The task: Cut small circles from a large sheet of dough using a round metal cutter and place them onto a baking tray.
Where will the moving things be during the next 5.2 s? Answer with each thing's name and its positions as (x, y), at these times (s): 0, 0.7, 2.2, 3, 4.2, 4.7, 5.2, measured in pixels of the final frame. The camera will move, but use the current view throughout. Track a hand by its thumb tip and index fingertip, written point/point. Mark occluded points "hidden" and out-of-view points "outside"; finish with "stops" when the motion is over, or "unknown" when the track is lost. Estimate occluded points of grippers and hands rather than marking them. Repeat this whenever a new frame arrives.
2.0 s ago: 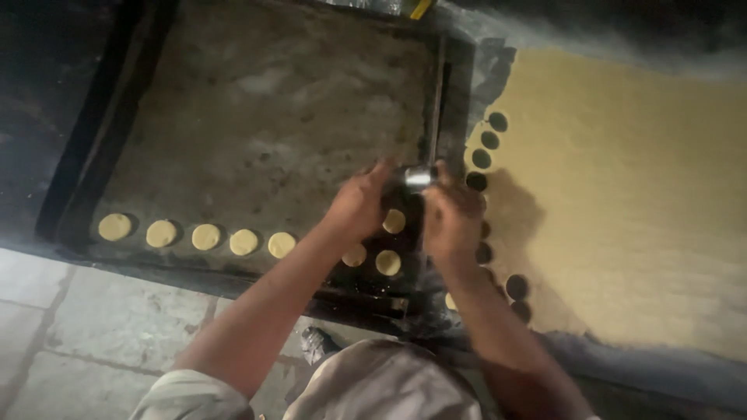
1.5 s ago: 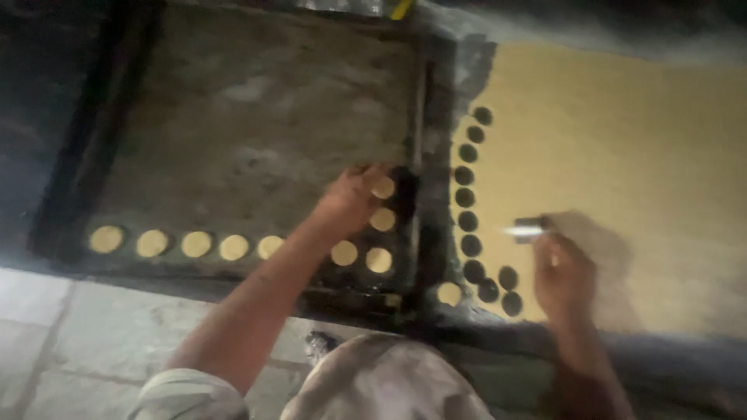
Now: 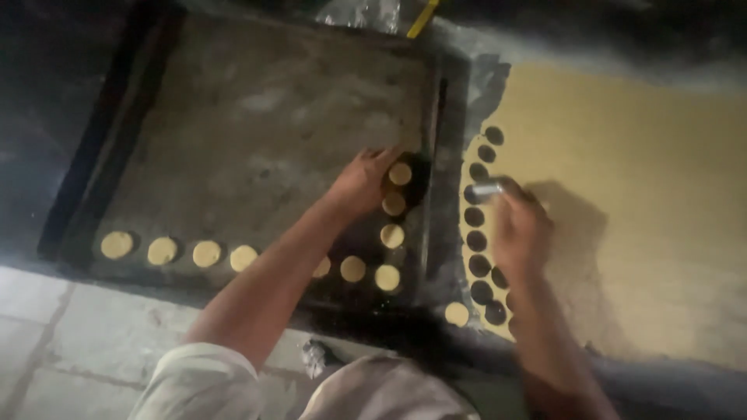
round metal cutter: (487, 189) (516, 246) (538, 236) (521, 251) (480, 147) (529, 206) (557, 237)
small dough circle: hidden (516, 246) hidden (410, 152) stops
left hand: (388, 183)/(402, 146) (401, 186)/(413, 149) (490, 266)/(497, 247) (410, 150)/(418, 138) (404, 128)/(412, 109) (454, 237)/(466, 231) (464, 210)/(471, 203)
right hand: (501, 198)/(503, 186) (522, 266)/(517, 257) (554, 241)/(549, 236) (531, 258)/(534, 245) (497, 154)/(493, 154) (542, 214)/(540, 211) (569, 247)/(564, 245)

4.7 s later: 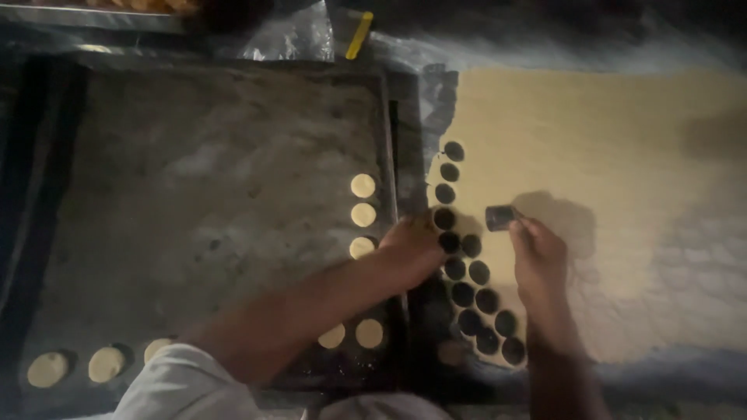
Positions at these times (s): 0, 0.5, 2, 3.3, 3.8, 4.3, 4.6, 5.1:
round metal cutter: (500, 218) (533, 244) (480, 212) (496, 152) (475, 193) (468, 140) (511, 126) (558, 184)
left hand: (430, 262)/(441, 253) (435, 232)/(441, 223) (350, 129)/(338, 115) (362, 130)/(368, 90) (362, 123)/(362, 95) (377, 130)/(384, 110) (451, 204)/(477, 190) (470, 192)/(477, 183)
right hand: (514, 225)/(512, 220) (546, 254)/(540, 250) (497, 217)/(488, 205) (504, 153)/(502, 156) (486, 191)/(478, 186) (487, 142)/(484, 139) (527, 128)/(521, 130) (573, 189)/(566, 194)

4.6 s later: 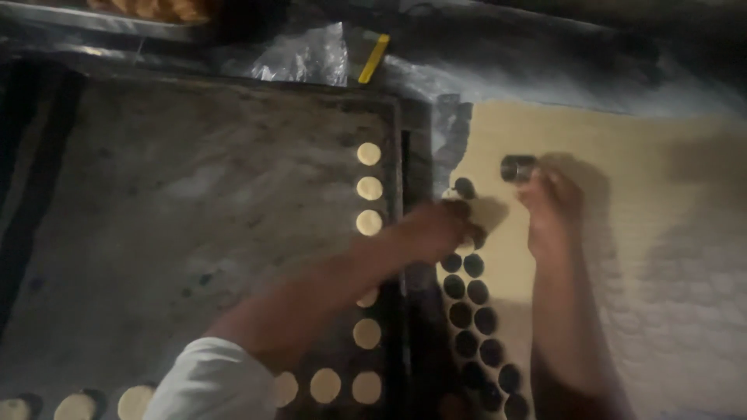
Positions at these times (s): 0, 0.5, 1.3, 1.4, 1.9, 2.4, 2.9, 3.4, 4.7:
round metal cutter: (517, 169) (561, 233) (542, 247) (540, 243) (500, 209) (485, 207) (396, 307) (427, 278) (468, 219)
small dough circle: (465, 245) (471, 236) (366, 119) stops
small dough circle: hidden hidden hidden hidden hidden hidden (380, 309) (316, 326) (311, 325)
left hand: (450, 244)/(478, 232) (470, 234)/(478, 225) (367, 117)/(373, 97) (371, 129)/(374, 100) (366, 137)/(366, 107) (299, 212)/(295, 182) (302, 315)/(309, 285) (310, 348)/(318, 310) (283, 333)/(270, 289)
right hand: (534, 174)/(527, 174) (577, 240)/(568, 244) (561, 252)/(550, 247) (559, 250)/(548, 246) (509, 218)/(502, 207) (497, 206)/(495, 200) (408, 305)/(407, 310) (437, 297)/(440, 288) (482, 210)/(477, 205)

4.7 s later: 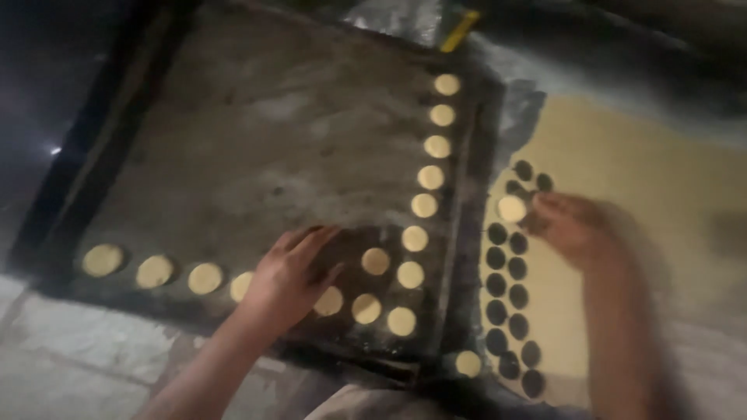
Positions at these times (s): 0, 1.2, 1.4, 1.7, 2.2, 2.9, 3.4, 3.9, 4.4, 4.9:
round metal cutter: (522, 210) (550, 190) (555, 158) (540, 157) (394, 236) (468, 237) (547, 181) (553, 139) (453, 196) (299, 240)
small dough circle: (511, 209) (328, 259) (334, 260) stops
small dough circle: hidden hidden hidden hidden (378, 237) (293, 252) (299, 253) stops
small dough circle: hidden hidden hidden hidden hidden hidden hidden hidden (440, 197) (271, 243)
left hand: (338, 268)/(335, 226) (323, 272)/(332, 233) (321, 271)/(327, 234) (317, 273)/(324, 233) (288, 266)/(300, 216) (285, 278)/(302, 228) (258, 276)/(254, 233) (264, 290)/(250, 258) (243, 259)/(237, 222) (254, 268)/(265, 217)
right hand: (539, 204)/(533, 199) (563, 202)/(562, 196) (559, 171)/(558, 160) (555, 164)/(556, 159) (407, 227)/(409, 226) (483, 248)/(485, 249) (559, 191)/(559, 191) (559, 148)/(552, 138) (469, 193)/(461, 186) (305, 261)/(307, 249)

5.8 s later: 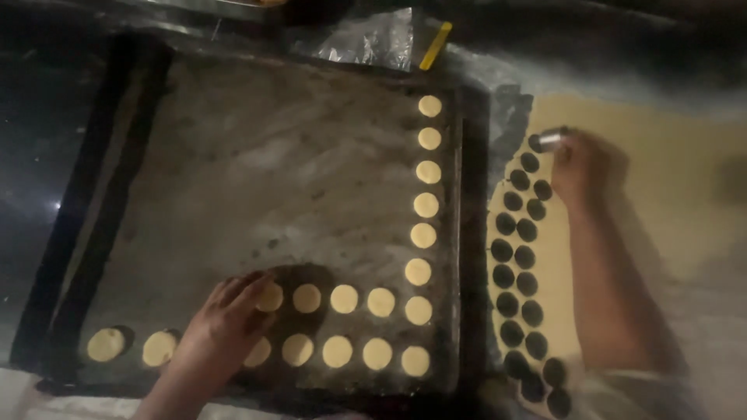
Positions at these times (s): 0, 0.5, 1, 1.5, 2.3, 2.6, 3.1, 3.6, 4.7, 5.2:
round metal cutter: (552, 139) (559, 128) (341, 257) (370, 261) (574, 105) (557, 106) (403, 204) (255, 262) (599, 250) (591, 158)
small dough circle: hidden (549, 130) (322, 258) (224, 304) (238, 297) stops
small dough circle: hidden hidden hidden hidden hidden hidden (401, 197) (242, 273) (187, 296) (220, 283)
left hand: (273, 317)/(272, 271) (258, 329)/(235, 278) (229, 311)/(221, 254) (224, 318)/(239, 266) (196, 349)/(169, 310) (185, 357)/(160, 325) (168, 310)/(148, 272) (200, 313)/(203, 261) (199, 326)/(179, 283) (173, 351)/(131, 316)
right hand: (565, 146)/(560, 142) (568, 124)/(580, 105) (354, 253)/(349, 256) (381, 277)/(391, 269) (583, 112)/(581, 105) (574, 116)/(578, 106) (415, 186)/(415, 204) (268, 268)/(277, 261) (593, 263)/(596, 260) (598, 170)/(592, 163)

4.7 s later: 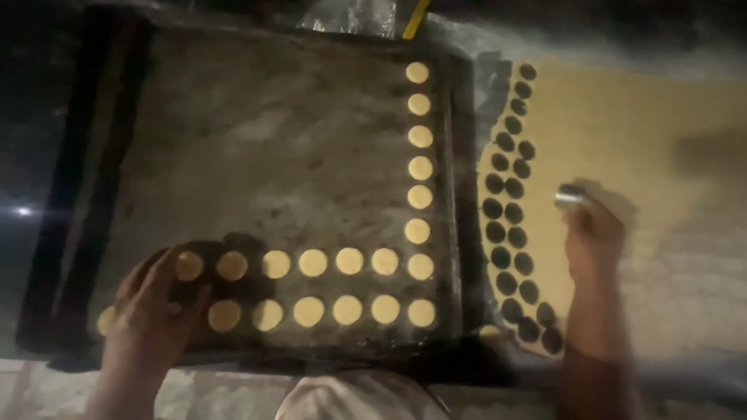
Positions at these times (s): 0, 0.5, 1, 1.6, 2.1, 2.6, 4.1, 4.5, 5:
round metal cutter: (571, 196) (560, 111) (527, 117) (593, 221) (621, 229) (572, 122) (473, 223) (471, 209) (425, 206)
small dough circle: (188, 266) (218, 251) stops
small dough circle: hidden hidden hidden (520, 133) (536, 133) (545, 133) (159, 245) (153, 246) (138, 258)
small dough circle: hidden hidden hidden hidden hidden hidden (458, 223) (452, 210) (379, 221)
left hand: (205, 288)/(181, 249) (181, 314)/(137, 284) (123, 316)/(95, 299) (368, 238)/(381, 208) (517, 143)/(518, 134) (537, 144)/(529, 130) (170, 238)/(168, 227) (174, 255)/(179, 241) (340, 236)/(334, 197)
right hand: (566, 208)/(569, 206) (567, 122)/(561, 116) (540, 133)/(553, 107) (618, 230)/(610, 218) (639, 235)/(629, 219) (587, 130)/(584, 127) (479, 249)/(478, 237) (485, 222)/(476, 220) (437, 220)/(437, 215)

